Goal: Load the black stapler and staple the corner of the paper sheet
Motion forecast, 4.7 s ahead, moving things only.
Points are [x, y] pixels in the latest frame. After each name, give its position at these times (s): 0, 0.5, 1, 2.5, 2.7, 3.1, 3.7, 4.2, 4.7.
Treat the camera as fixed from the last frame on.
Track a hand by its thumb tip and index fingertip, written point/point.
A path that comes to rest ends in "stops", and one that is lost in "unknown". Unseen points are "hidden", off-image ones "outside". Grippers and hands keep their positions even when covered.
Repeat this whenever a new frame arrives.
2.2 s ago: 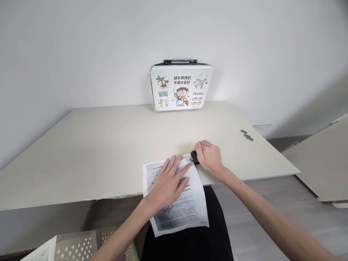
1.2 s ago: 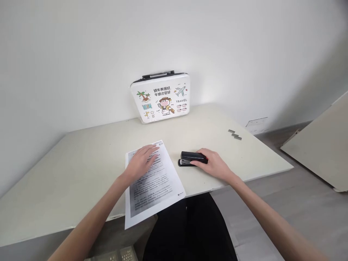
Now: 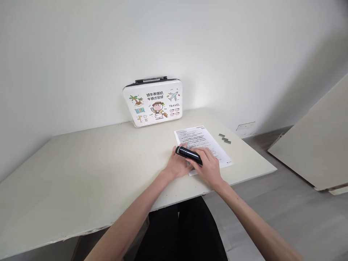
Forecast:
black stapler with orange button: [189, 154] [174, 152] [149, 156] [148, 153] [146, 153] [143, 156] [151, 150] [152, 151] [131, 145]
left hand: [195, 163]/[193, 148] [151, 152]/[152, 146] [135, 146]/[138, 147] [123, 147]/[131, 148] [127, 150]/[138, 147] [130, 152]/[137, 150] [142, 157]/[143, 149] [124, 151]/[125, 151] [124, 151]/[127, 151]
right hand: [189, 158]/[190, 152] [174, 155]/[176, 152] [148, 155]/[151, 155] [155, 156]/[152, 154] [158, 154]/[149, 158] [154, 156]/[146, 161] [160, 154]/[153, 152] [153, 154]/[155, 150] [135, 147]/[136, 143]

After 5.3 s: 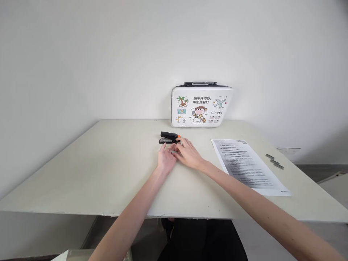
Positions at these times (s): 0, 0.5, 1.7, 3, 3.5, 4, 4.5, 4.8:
printed paper sheet: [245, 165] [245, 165] [242, 160] [189, 191] [162, 175] stops
strip of staples: [173, 152] hidden [270, 161] stops
left hand: [166, 143]/[173, 143] [172, 141]/[177, 141] [173, 140]/[175, 141] [186, 158]/[182, 152] [166, 153]/[164, 148] [159, 165]/[156, 155] [153, 160]/[153, 152] [152, 158]/[152, 153]
right hand: [174, 154]/[176, 152] [237, 153]/[237, 154] [248, 178]/[245, 167] [234, 190]/[223, 184] [246, 179]/[238, 180] [246, 180]/[238, 181] stops

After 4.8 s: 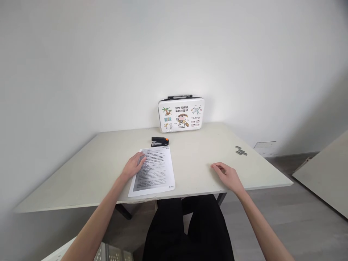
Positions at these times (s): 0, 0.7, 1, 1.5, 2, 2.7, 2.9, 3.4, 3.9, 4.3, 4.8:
black stapler with orange button: [160, 141] [160, 141] [160, 141] [160, 141] [178, 142] [205, 162] stops
left hand: [145, 158]/[145, 155] [143, 156]/[143, 154] [143, 155]/[143, 152] [160, 139]/[157, 138] [176, 142]/[174, 139] [200, 157]/[198, 156] [178, 145]/[177, 146] [166, 150]/[164, 148] [168, 154]/[168, 151] [156, 164]/[157, 155] [183, 163]/[184, 160]
right hand: [214, 166]/[212, 168] [215, 166]/[212, 168] [215, 166]/[212, 168] [214, 165]/[212, 167] [215, 165]/[212, 167] [219, 161]/[216, 161] [219, 161]/[216, 161] [218, 162]/[216, 162] [216, 162]/[215, 160] [211, 164]/[212, 158] [215, 160]/[210, 161]

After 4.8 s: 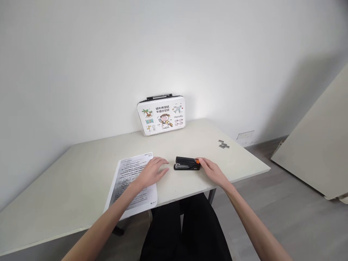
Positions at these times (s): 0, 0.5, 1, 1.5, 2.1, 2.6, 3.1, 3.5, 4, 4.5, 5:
strip of staples: [221, 141] [221, 141] [221, 141] [221, 141] [209, 140] [198, 139] [168, 167] [169, 168] [169, 167] hidden hidden
left hand: [167, 169]/[169, 164] [175, 168]/[176, 163] [177, 167]/[175, 167] [167, 170]/[166, 169] [158, 176]/[158, 170] [156, 171]/[157, 167] [172, 171]/[172, 167] [167, 168]/[165, 167] [167, 168]/[166, 168] [167, 170]/[165, 170] [177, 173]/[175, 172]
right hand: [200, 160]/[195, 161] [198, 159]/[195, 163] [192, 166]/[194, 161] [196, 165]/[196, 156] [220, 140]/[221, 139] [198, 139]/[197, 138] [173, 166]/[173, 164] [184, 160]/[181, 157] [184, 177]/[177, 171] [190, 166]/[184, 163] [191, 154]/[191, 160]

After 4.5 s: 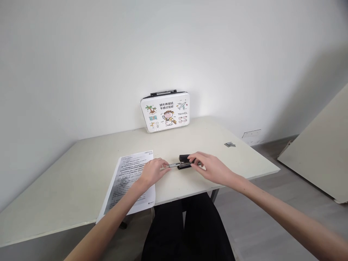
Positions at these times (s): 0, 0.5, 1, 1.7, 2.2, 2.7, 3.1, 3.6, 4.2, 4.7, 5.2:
black stapler with orange button: [188, 162] [189, 162] [190, 163] [186, 163] [182, 159] [173, 149] [170, 148] [162, 147] [162, 150] stops
printed paper sheet: [128, 182] [128, 182] [128, 182] [133, 183] [136, 182] [139, 164] [133, 153] [131, 155] stops
left hand: [170, 168]/[168, 167] [180, 171]/[178, 169] [186, 171]/[181, 169] [140, 155]/[138, 155] [149, 159]/[147, 157] [154, 160]/[153, 158] [159, 168]/[162, 162] [169, 175]/[172, 162] stops
right hand: [194, 164]/[189, 161] [195, 152]/[195, 158] [197, 153]/[194, 156] [192, 165]/[193, 160] [191, 165]/[192, 161] [181, 157]/[185, 155] [180, 152]/[181, 151] [166, 143]/[168, 149] [166, 146]/[168, 151] stops

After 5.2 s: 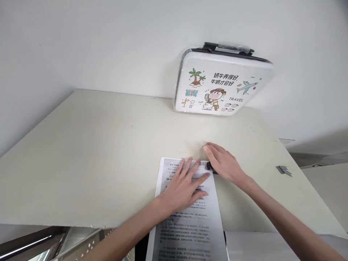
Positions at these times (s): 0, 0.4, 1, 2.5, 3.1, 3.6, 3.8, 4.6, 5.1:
black stapler with orange button: [212, 167] [212, 168] [212, 168] [210, 167] [234, 169] [214, 167] [217, 168] [247, 183] [257, 180]
printed paper sheet: [187, 210] [187, 210] [187, 211] [187, 210] [186, 208] [184, 208] [182, 208] [189, 195] [189, 190]
left hand: [209, 195]/[212, 176] [209, 196]/[211, 176] [210, 196]/[211, 176] [210, 196]/[211, 176] [209, 196]/[212, 174] [206, 193]/[209, 176] [203, 193]/[206, 174] [187, 170]/[193, 156] [167, 201]/[173, 175]
right hand: [207, 149]/[202, 152] [207, 149]/[203, 151] [206, 149]/[203, 150] [208, 152]/[203, 145] [205, 154]/[200, 144] [217, 150]/[213, 162] [223, 153]/[223, 168] [250, 187]/[250, 180] [258, 184]/[261, 180]

